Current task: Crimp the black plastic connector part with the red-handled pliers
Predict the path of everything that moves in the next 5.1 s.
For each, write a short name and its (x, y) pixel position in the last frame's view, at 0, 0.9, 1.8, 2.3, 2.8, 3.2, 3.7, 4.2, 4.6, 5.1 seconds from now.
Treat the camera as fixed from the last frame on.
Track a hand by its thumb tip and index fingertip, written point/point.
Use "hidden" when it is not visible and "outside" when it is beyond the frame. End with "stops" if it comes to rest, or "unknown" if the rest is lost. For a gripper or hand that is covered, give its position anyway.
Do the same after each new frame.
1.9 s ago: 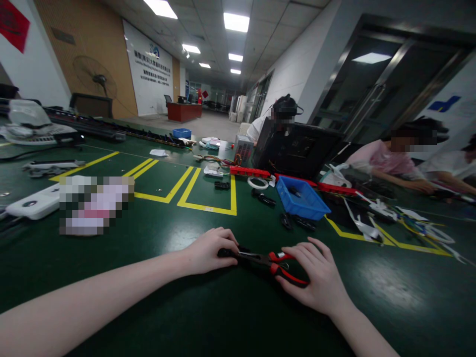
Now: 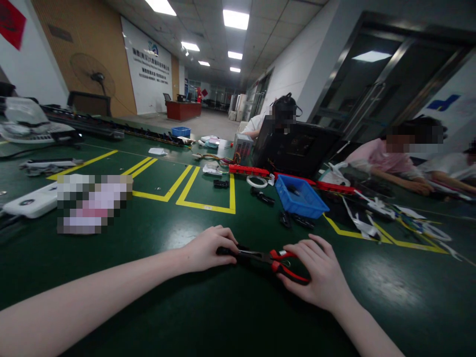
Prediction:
red-handled needle-nose pliers: (274, 260) (271, 264) (270, 245) (271, 248) (262, 241) (260, 235) (262, 237) (265, 235) (265, 237) (261, 243)
black plastic connector part: (234, 251) (233, 250) (236, 252) (238, 253) (235, 244) (238, 243) (238, 245) (237, 245) (235, 239) (231, 233)
left hand: (234, 261)/(239, 256) (234, 260)/(240, 255) (236, 259)/(241, 255) (236, 259)/(244, 255) (234, 250)/(244, 248) (237, 250)/(243, 247) (240, 252)/(241, 247) (238, 250)/(240, 247) (233, 245)/(238, 242) (232, 238)/(237, 238)
right hand: (282, 269)/(283, 251) (280, 269)/(283, 251) (278, 263)/(276, 248) (281, 264)/(281, 241) (273, 257)/(271, 230) (265, 248)/(266, 224) (270, 252)/(274, 231) (272, 248)/(277, 230) (273, 251)/(277, 234) (273, 258)/(275, 235)

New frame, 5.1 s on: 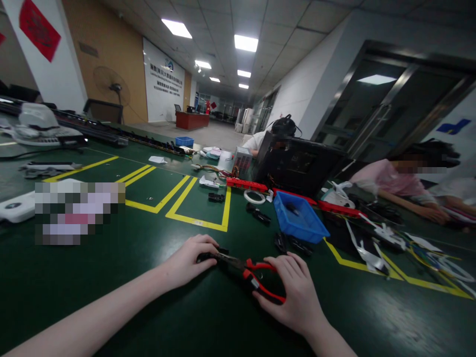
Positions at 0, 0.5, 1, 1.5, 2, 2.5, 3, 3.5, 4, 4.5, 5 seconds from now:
right hand: (260, 287)/(264, 261) (260, 292)/(266, 264) (261, 292)/(265, 263) (258, 291)/(260, 265) (256, 293)/(260, 262) (261, 290)/(264, 260) (264, 287)/(266, 258) (257, 291)/(259, 258) (255, 289)/(255, 256) (256, 290)/(255, 257) (259, 283)/(262, 251)

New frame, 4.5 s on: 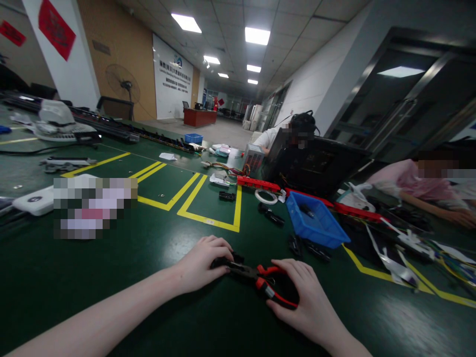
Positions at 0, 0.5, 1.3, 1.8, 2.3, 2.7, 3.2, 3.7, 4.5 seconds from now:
red-handled needle-nose pliers: (261, 277) (265, 274) (267, 276) (265, 276) (268, 277) (268, 276) (269, 277) (271, 275) (272, 276)
right hand: (272, 296)/(270, 262) (276, 290)/(280, 257) (279, 291)/(283, 263) (274, 291)/(277, 265) (277, 292)/(279, 267) (277, 290)/(279, 268) (278, 292)/(282, 268) stops

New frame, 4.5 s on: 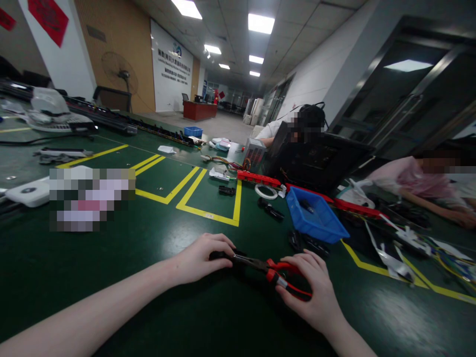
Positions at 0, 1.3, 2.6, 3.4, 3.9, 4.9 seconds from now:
left hand: (232, 263)/(236, 261) (230, 262)/(247, 250) (230, 263)/(241, 260) (230, 262)/(238, 263) stops

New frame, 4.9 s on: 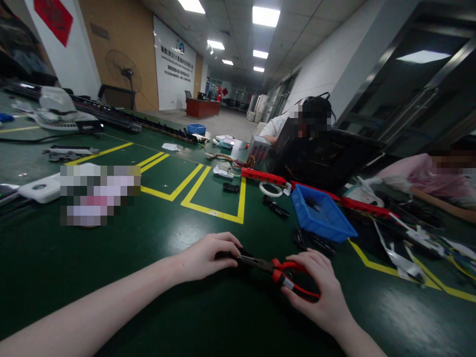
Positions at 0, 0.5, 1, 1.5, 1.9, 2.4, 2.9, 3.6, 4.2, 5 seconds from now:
right hand: (284, 282)/(286, 259) (282, 285)/(283, 260) (284, 284)/(285, 260) (283, 285)/(285, 260) (284, 283)/(286, 260) (282, 283)/(285, 259) (280, 285)/(286, 260) (278, 284)/(282, 255) (278, 285)/(280, 250) (276, 290)/(278, 263)

